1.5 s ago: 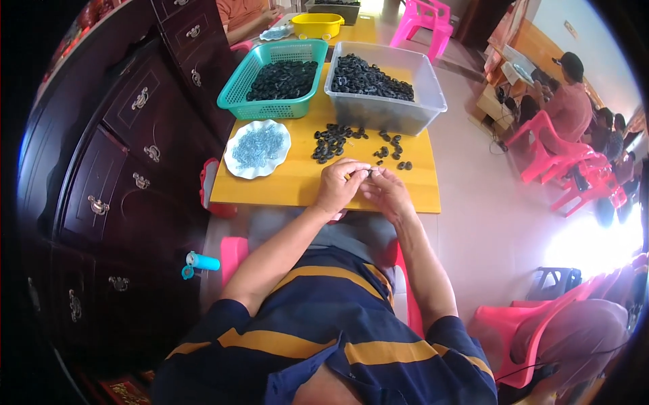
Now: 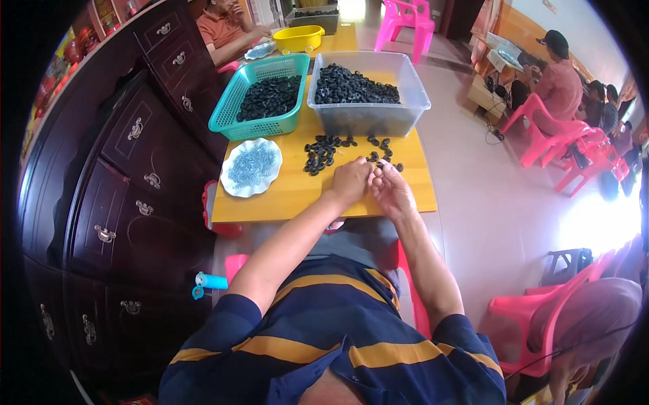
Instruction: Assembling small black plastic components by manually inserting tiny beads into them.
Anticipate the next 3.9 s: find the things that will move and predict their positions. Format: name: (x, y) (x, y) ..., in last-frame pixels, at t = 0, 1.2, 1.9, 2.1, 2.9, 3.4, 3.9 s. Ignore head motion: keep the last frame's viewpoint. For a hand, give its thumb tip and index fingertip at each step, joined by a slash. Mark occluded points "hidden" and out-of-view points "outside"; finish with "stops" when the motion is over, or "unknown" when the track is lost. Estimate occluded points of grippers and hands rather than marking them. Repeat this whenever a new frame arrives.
small black oval plastic component: (374, 167) (357, 180) (351, 187) (352, 185) (351, 185) stops
left hand: (370, 177)/(370, 174) (350, 178)/(349, 178) (347, 186)/(346, 186) (348, 183)/(347, 185) (344, 183)/(345, 182) (345, 188)/(344, 188) (342, 190)/(342, 189)
right hand: (388, 164)/(382, 163) (362, 177)/(359, 178) (354, 184)/(353, 187) stops

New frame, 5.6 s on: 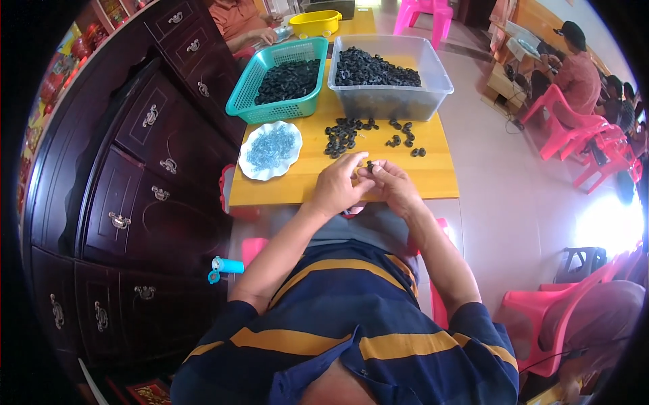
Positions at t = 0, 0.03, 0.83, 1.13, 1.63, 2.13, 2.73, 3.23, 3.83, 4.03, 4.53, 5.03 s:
small black oval plastic component: (370, 166) (369, 166) (368, 170) (369, 171) (367, 173) (372, 171) (356, 159) hidden hidden hidden hidden hidden
small black oval plastic component: hidden hidden hidden hidden hidden hidden hidden (352, 142) (358, 144) (361, 142) (373, 145) (386, 149)
left hand: (368, 179)/(366, 154) (370, 179)/(367, 153) (370, 176)/(372, 161) (372, 175)/(374, 161) (371, 177)/(373, 162) (374, 175)/(377, 155) (357, 164)/(356, 156) (305, 108)/(307, 97) (358, 155)/(358, 146) (359, 151)/(359, 144) (377, 156)/(381, 148) (361, 136)/(364, 129)
right hand: (375, 164)/(370, 168) (375, 164)/(370, 168) (375, 167)/(368, 169) (378, 166)/(370, 168) (374, 168)/(368, 171) (377, 169)/(373, 175) (375, 181)/(364, 176) (374, 184)/(363, 182) (373, 167)/(367, 163) (380, 164)/(375, 160) (386, 156)/(381, 154) (389, 152)/(386, 149)

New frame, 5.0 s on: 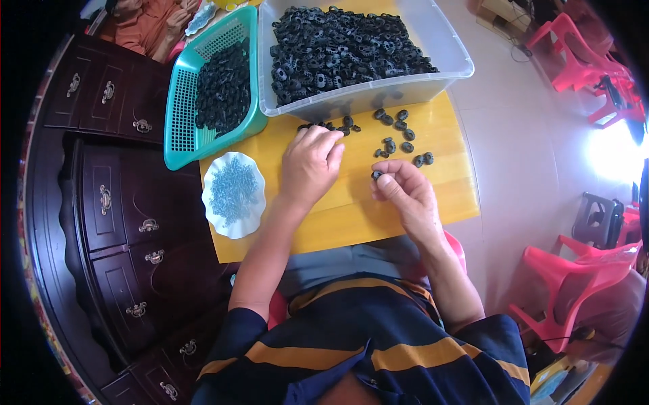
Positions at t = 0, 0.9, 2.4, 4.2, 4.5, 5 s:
small black oval plastic component: (376, 175) (377, 176) (360, 212) (362, 201) (371, 177) (372, 183)
left hand: (338, 146)/(340, 136) (365, 176)/(364, 169) (372, 153)/(372, 147) (356, 199)/(359, 193) (369, 189)/(369, 162) (369, 188)/(374, 167)
right hand: (382, 177)/(376, 168) (380, 179)/(375, 169) (364, 213)/(354, 207) (363, 202)/(364, 197) (376, 184)/(373, 177) (382, 180)/(376, 178)

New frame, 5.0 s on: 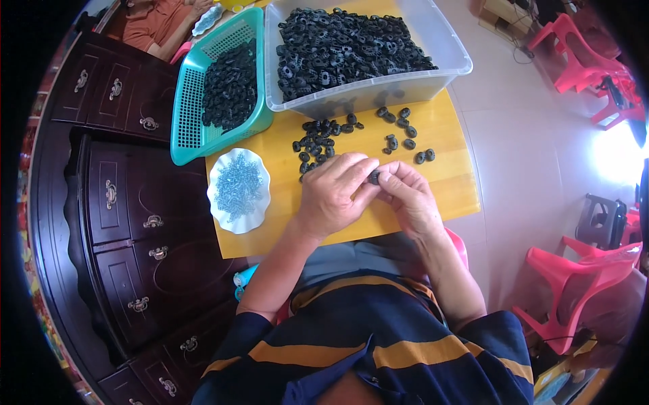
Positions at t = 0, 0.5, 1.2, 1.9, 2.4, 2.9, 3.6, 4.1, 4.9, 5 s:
white scalloped dish of tiny blue pieces: (239, 190) (239, 190) (239, 190) (239, 190) (239, 190) (239, 190) (239, 190) (239, 190) (254, 186) (251, 187)
small black oval plastic component: (374, 177) (371, 178) (340, 176) hidden hidden hidden hidden hidden hidden hidden
left hand: (372, 183)/(376, 161) (372, 184)/(373, 166) (341, 187)/(344, 163) (242, 185)/(225, 170) (253, 184)/(236, 172) (245, 176)/(231, 165) (260, 171)/(249, 160) (251, 168)/(248, 167) (215, 198)/(217, 196) (216, 197)/(218, 196)
right hand: (384, 174)/(378, 173) (385, 172)/(377, 175) (375, 183)/(366, 186) (375, 183)/(368, 185) (372, 185)/(364, 188) (372, 185)/(364, 188) (372, 186)/(365, 187) (371, 187)/(364, 188) (359, 200)/(353, 199) (358, 201)/(352, 201)

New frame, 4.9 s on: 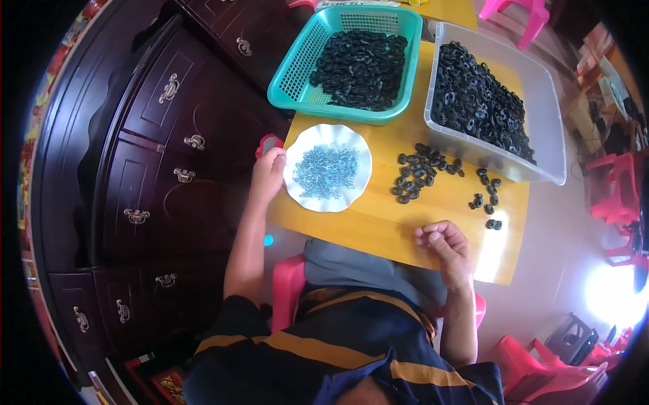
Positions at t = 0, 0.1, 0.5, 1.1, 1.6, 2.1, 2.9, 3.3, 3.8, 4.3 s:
white scalloped dish of tiny blue pieces: (328, 167) (325, 167) (335, 165) (349, 167) (346, 165) (358, 168) (360, 169) (362, 169) (359, 168) (360, 179)
left hand: (282, 156)/(283, 155) (283, 157)/(284, 156) (293, 154)/(293, 155) (303, 153)/(304, 155) (304, 154)/(305, 155) (308, 158)/(309, 161) (309, 155)/(309, 152) (322, 158)/(316, 151) (325, 171)/(323, 166) (324, 181)/(322, 175)
right hand: (434, 233)/(427, 230) (432, 234)/(425, 231) (433, 235)/(426, 232) (433, 236)/(426, 232) (432, 237)/(426, 232) (432, 238)/(425, 233) (432, 236)/(426, 232) (405, 213)/(411, 205) (402, 192)/(412, 185) (403, 202)/(411, 196)

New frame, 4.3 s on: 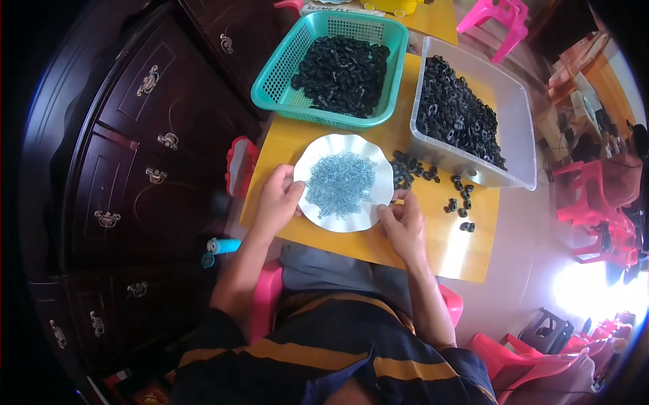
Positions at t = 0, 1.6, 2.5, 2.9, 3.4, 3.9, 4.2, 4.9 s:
white scalloped dish of tiny blue pieces: (343, 183) (334, 186) (333, 170) stops
small bunch of black oval plastic components: hidden hidden (414, 166) (409, 186) (403, 207) stops
pinch of tiny blue pieces: hidden hidden hidden hidden hidden hidden (306, 186) (419, 176)
left hand: (304, 184)/(302, 178) (294, 188)/(292, 182) (308, 199)/(302, 182) (306, 197)/(304, 183) (304, 196)/(303, 184) (305, 196)/(305, 188) (305, 190)/(306, 182) (410, 179)/(417, 170)
right hand: (383, 206)/(390, 200) (369, 208)/(375, 200) (410, 193)/(416, 173) (409, 202)/(411, 183) (412, 222)/(415, 204) (414, 230)/(418, 210) (412, 233)/(415, 215) (408, 235)/(410, 220)

